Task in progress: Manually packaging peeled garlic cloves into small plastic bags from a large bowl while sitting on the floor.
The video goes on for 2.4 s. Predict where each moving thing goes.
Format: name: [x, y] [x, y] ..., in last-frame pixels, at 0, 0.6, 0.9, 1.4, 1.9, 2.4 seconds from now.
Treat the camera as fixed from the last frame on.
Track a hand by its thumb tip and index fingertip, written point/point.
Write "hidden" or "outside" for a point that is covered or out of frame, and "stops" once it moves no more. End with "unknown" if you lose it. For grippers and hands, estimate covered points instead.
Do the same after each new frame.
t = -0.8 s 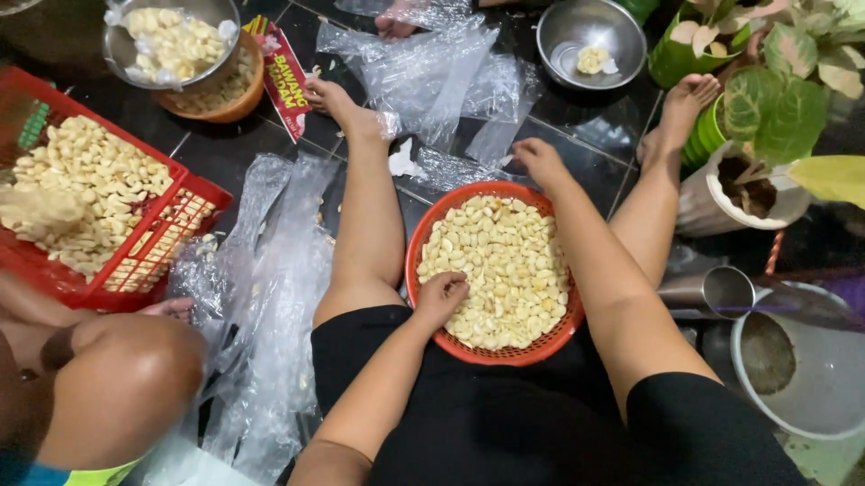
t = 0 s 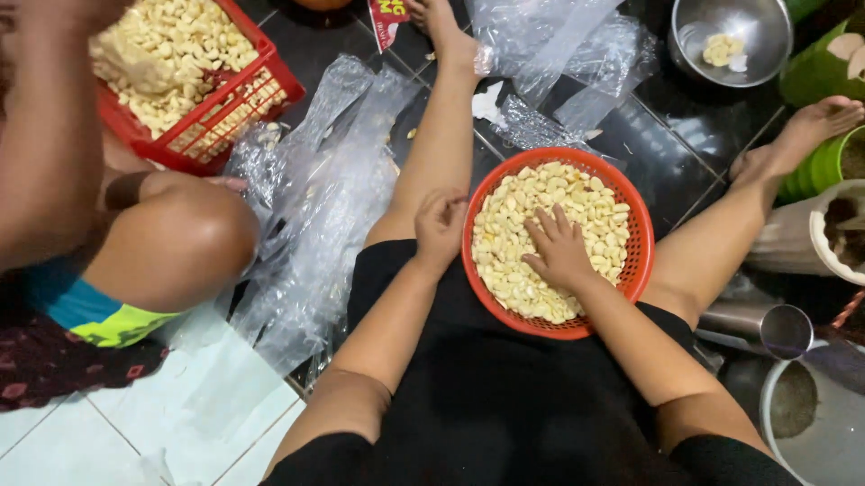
small clear plastic bag: hidden [369, 167] [412, 152] [523, 199] [531, 208] [550, 241]
left hand: [461, 200]/[466, 193] [358, 154]/[355, 155] [417, 156]/[408, 157] [540, 256]/[522, 257] [543, 253]/[532, 250] [549, 266]/[548, 263]
right hand: [522, 255]/[525, 220] [509, 269]/[521, 245] [510, 266]/[525, 260] [538, 262]/[545, 251] [563, 256]/[571, 259] [566, 255]/[568, 255]

